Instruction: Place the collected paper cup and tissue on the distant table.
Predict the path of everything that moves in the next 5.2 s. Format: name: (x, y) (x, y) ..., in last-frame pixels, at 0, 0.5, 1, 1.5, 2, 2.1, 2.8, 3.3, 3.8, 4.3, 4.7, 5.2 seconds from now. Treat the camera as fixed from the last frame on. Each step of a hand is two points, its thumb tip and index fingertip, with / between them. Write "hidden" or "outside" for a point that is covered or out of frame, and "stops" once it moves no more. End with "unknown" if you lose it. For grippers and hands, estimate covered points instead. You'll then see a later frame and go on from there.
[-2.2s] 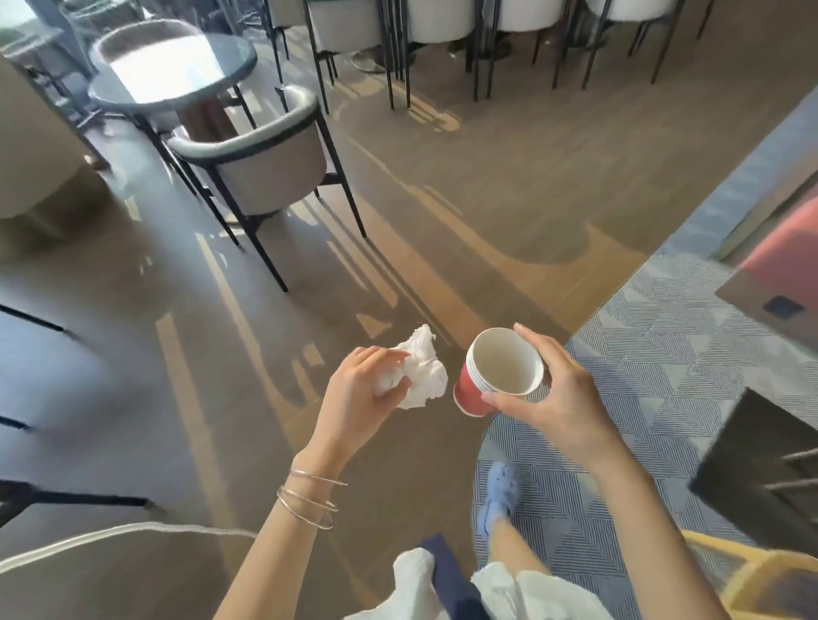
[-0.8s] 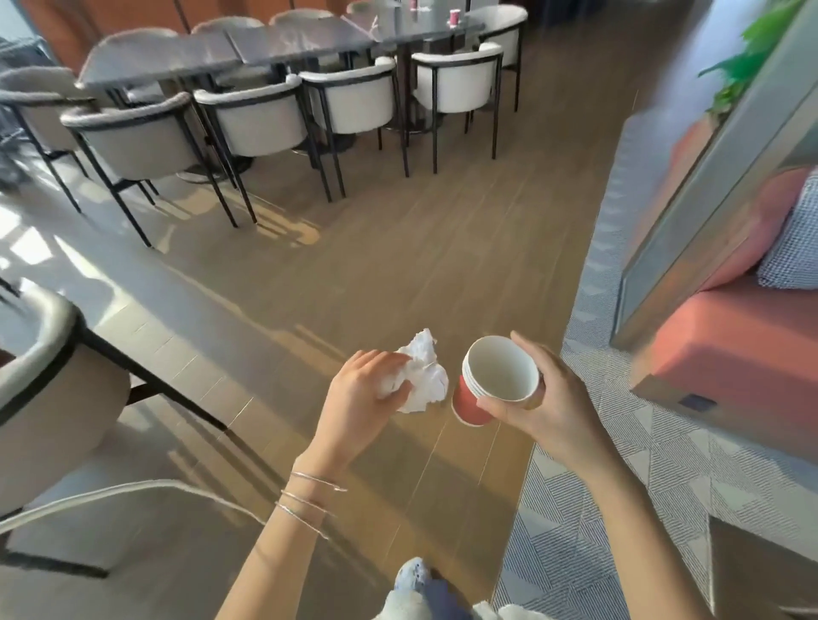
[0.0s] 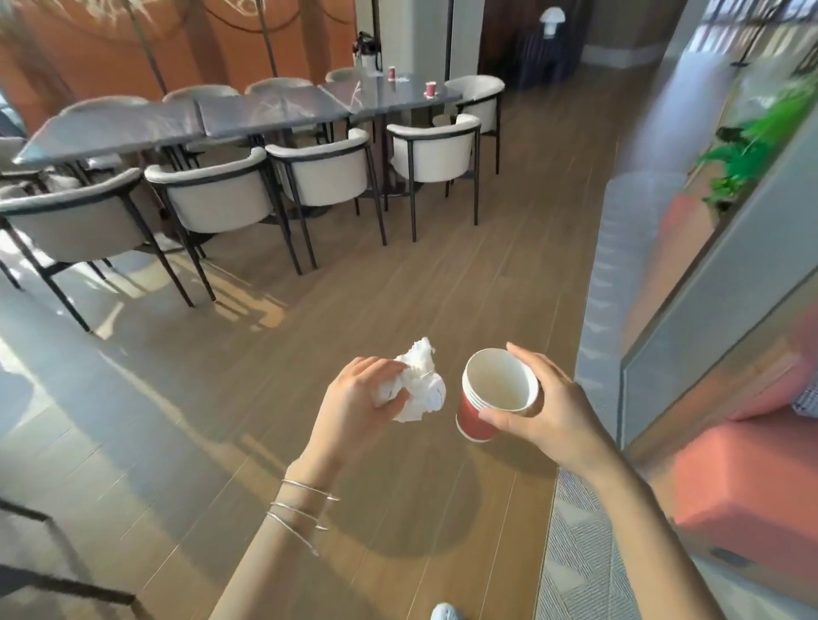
stack of red paper cups: (493, 394) (532, 198) (519, 132) (513, 128) (534, 97) (536, 99) (516, 71) (521, 69) (535, 57) (536, 48) (538, 48) (554, 36)
crumpled white tissue: (417, 382) (472, 205) (476, 145) (476, 141) (505, 112) (504, 117) (491, 82) (500, 80) (515, 67) (519, 56) (522, 54) (539, 43)
left hand: (401, 394)/(404, 374) (462, 211)/(465, 195) (466, 147)/(471, 136) (469, 145)/(472, 137) (500, 114)/(502, 108) (499, 118)/(502, 112) (488, 83)/(490, 77) (496, 81)/(498, 76) (510, 69)/(513, 64) (516, 58)/(517, 53) (519, 55)/(521, 52) (537, 43)/(537, 40)
right hand: (476, 415)/(502, 341) (520, 202)/(541, 153) (508, 133)/(527, 103) (505, 132)/(518, 108) (525, 99)/(536, 82) (528, 100)/(538, 84) (509, 74)/(519, 59) (516, 70)/(524, 60) (531, 58)/(538, 49) (532, 49)/(539, 40) (535, 49)/(542, 41) (551, 36)/(557, 29)

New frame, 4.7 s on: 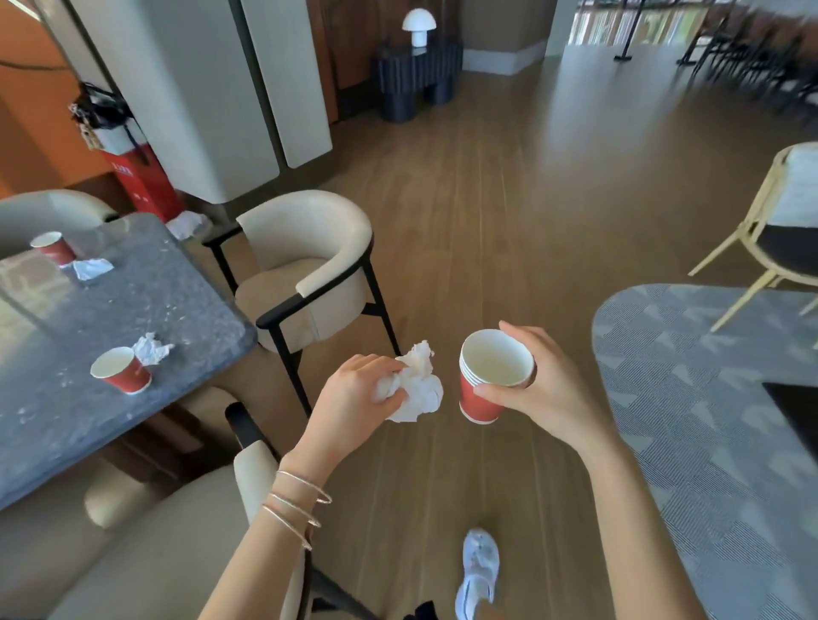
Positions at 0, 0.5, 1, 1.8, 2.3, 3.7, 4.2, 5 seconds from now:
stack of red paper cups: (492, 373) (508, 205) (503, 171) (495, 100) (505, 71) (470, 28) (457, 31) (437, 24)
crumpled white tissue: (413, 384) (456, 224) (464, 187) (467, 113) (480, 87) (455, 41) (443, 41) (425, 34)
left hand: (401, 391)/(402, 368) (447, 226)/(447, 213) (458, 189)/(457, 179) (463, 115)/(463, 108) (477, 90)/(476, 84) (453, 42)/(452, 38) (441, 43)/(440, 39) (423, 35)/(422, 32)
right hand: (476, 388)/(497, 318) (499, 211)/(509, 173) (495, 175)/(503, 149) (489, 103)/(496, 86) (502, 73)/(505, 59) (468, 30)/(469, 20) (455, 32)/(455, 24) (436, 25)/(436, 18)

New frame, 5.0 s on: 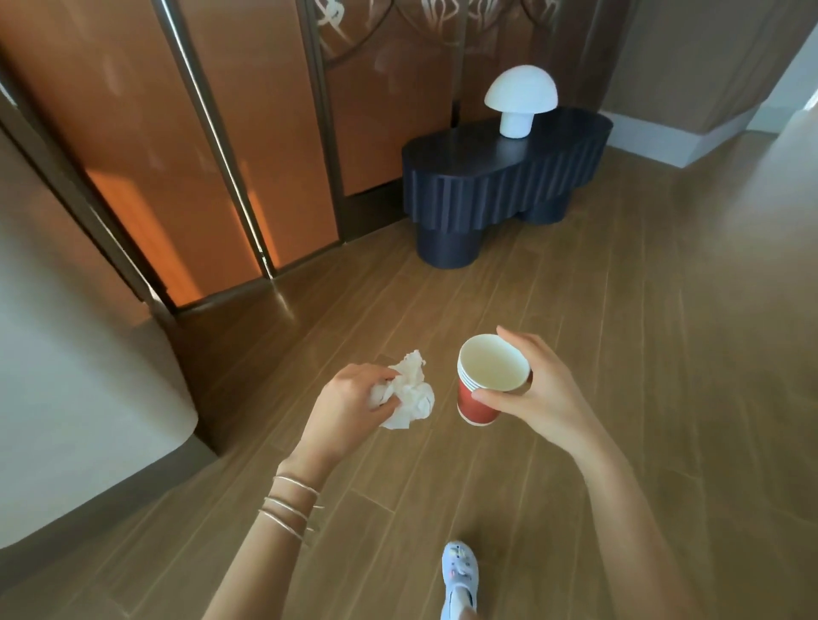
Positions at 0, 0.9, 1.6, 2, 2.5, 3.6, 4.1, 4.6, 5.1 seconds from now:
stack of red paper cups: (488, 377) (484, 143) (484, 104) (482, 97) (468, 103) (463, 145) (465, 140) (466, 114) (466, 114)
crumpled white tissue: (406, 392) (445, 167) (455, 125) (456, 116) (450, 117) (447, 160) (447, 148) stops
left hand: (397, 397)/(396, 376) (440, 169)/(439, 160) (453, 127)/(451, 121) (455, 116)/(452, 111) (448, 116)/(447, 113) (445, 158)/(444, 157) (446, 147)/(445, 145) (444, 111)/(440, 106) (439, 122)/(430, 115)
right hand: (472, 393)/(494, 322) (477, 155)/(489, 126) (478, 112)/(487, 94) (477, 103)/(485, 88) (462, 108)/(469, 95) (459, 147)/(464, 137) (464, 141)/(469, 133) (461, 100)/(461, 91) (451, 117)/(443, 106)

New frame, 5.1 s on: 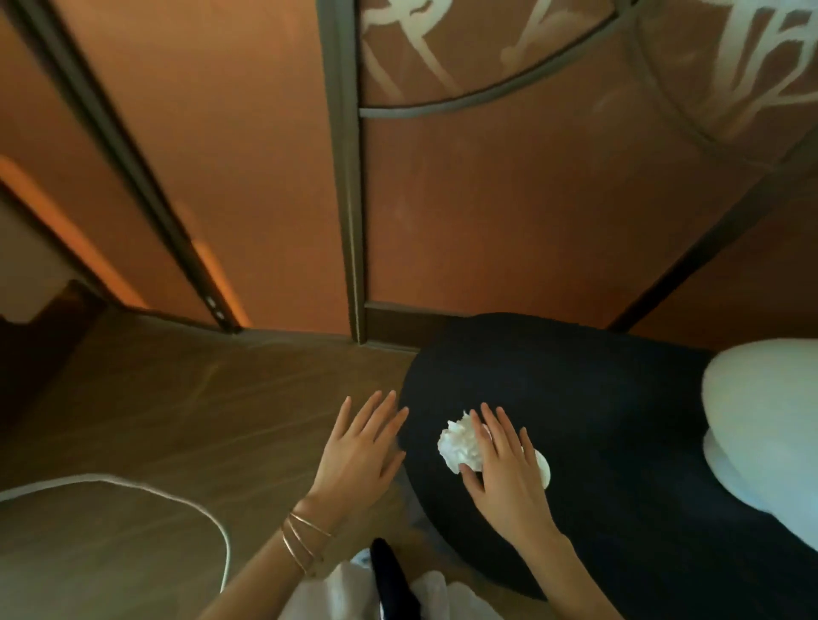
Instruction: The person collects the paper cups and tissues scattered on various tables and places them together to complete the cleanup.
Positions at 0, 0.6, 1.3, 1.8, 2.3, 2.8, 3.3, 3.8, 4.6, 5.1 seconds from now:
left hand: (402, 456)/(403, 412) outside outside unknown
right hand: (460, 460)/(471, 407) (276, 575)/(239, 528) outside unknown

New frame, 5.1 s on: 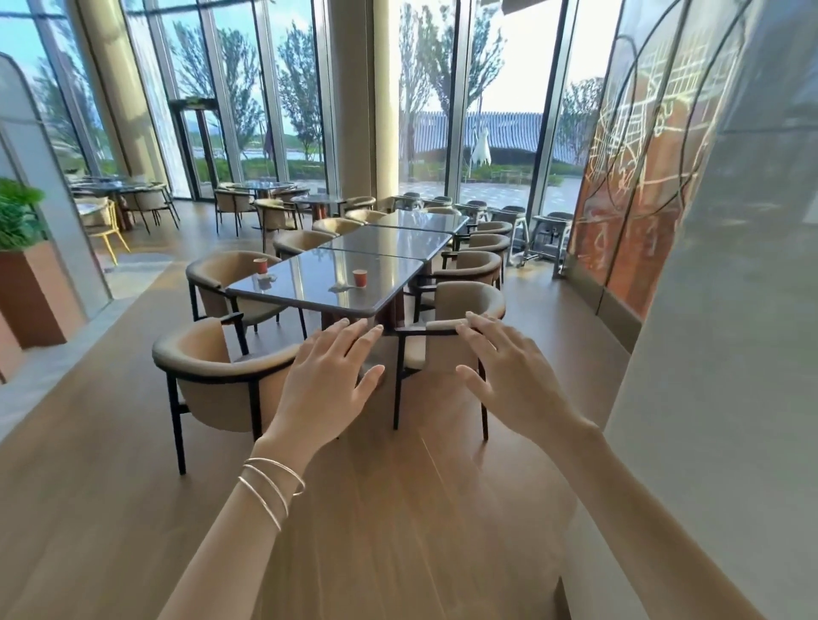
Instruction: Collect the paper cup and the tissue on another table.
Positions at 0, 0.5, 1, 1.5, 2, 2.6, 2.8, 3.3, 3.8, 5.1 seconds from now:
left hand: (379, 368)/(374, 327) (360, 304)/(358, 279) (367, 256)/(363, 239) (359, 254)/(357, 242) (343, 242)/(342, 233) (341, 247)/(340, 242) (341, 256)/(339, 251) (345, 277)/(342, 274) (347, 287)/(346, 282) (345, 287)/(350, 283)
right hand: (459, 365)/(459, 320) (405, 308)/(403, 281) (395, 252)/(395, 236) (385, 252)/(384, 239) (368, 241)/(366, 231) (359, 244)/(357, 236) (358, 251)/(356, 244) (355, 270)/(357, 262) stops

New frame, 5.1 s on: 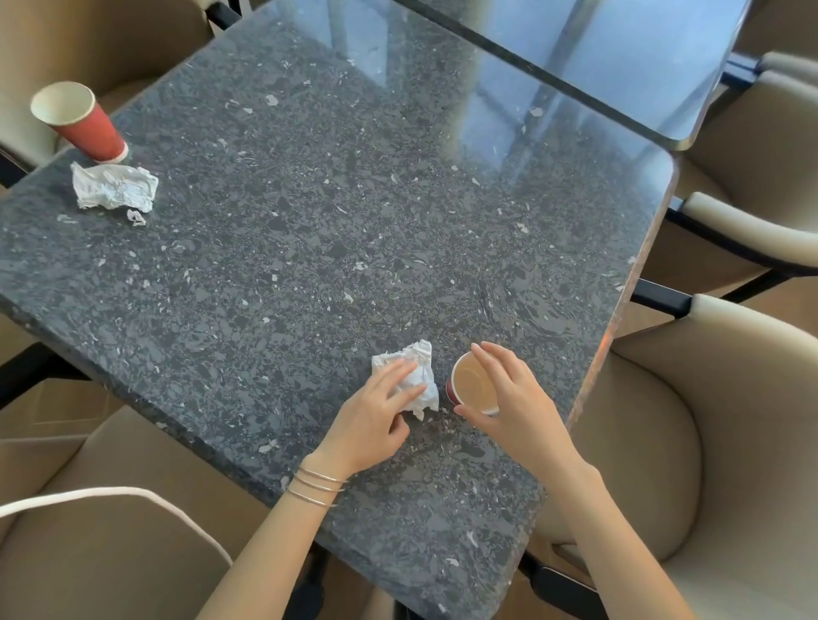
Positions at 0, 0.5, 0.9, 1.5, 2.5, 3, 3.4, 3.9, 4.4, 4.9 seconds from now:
single red paper cup: (474, 384) (479, 394) (488, 403) (496, 439) outside outside hidden hidden hidden hidden
small crumpled white tissue: (409, 376) (415, 386) (430, 402) (420, 420) outside hidden hidden hidden hidden hidden
left hand: (399, 413)/(423, 383) (403, 398)/(404, 384) (419, 418)/(422, 400) (408, 433)/(415, 426) outside unknown
right hand: (455, 404)/(474, 341) (460, 415)/(479, 351) (468, 424)/(487, 359) (478, 464)/(498, 395) outside unknown

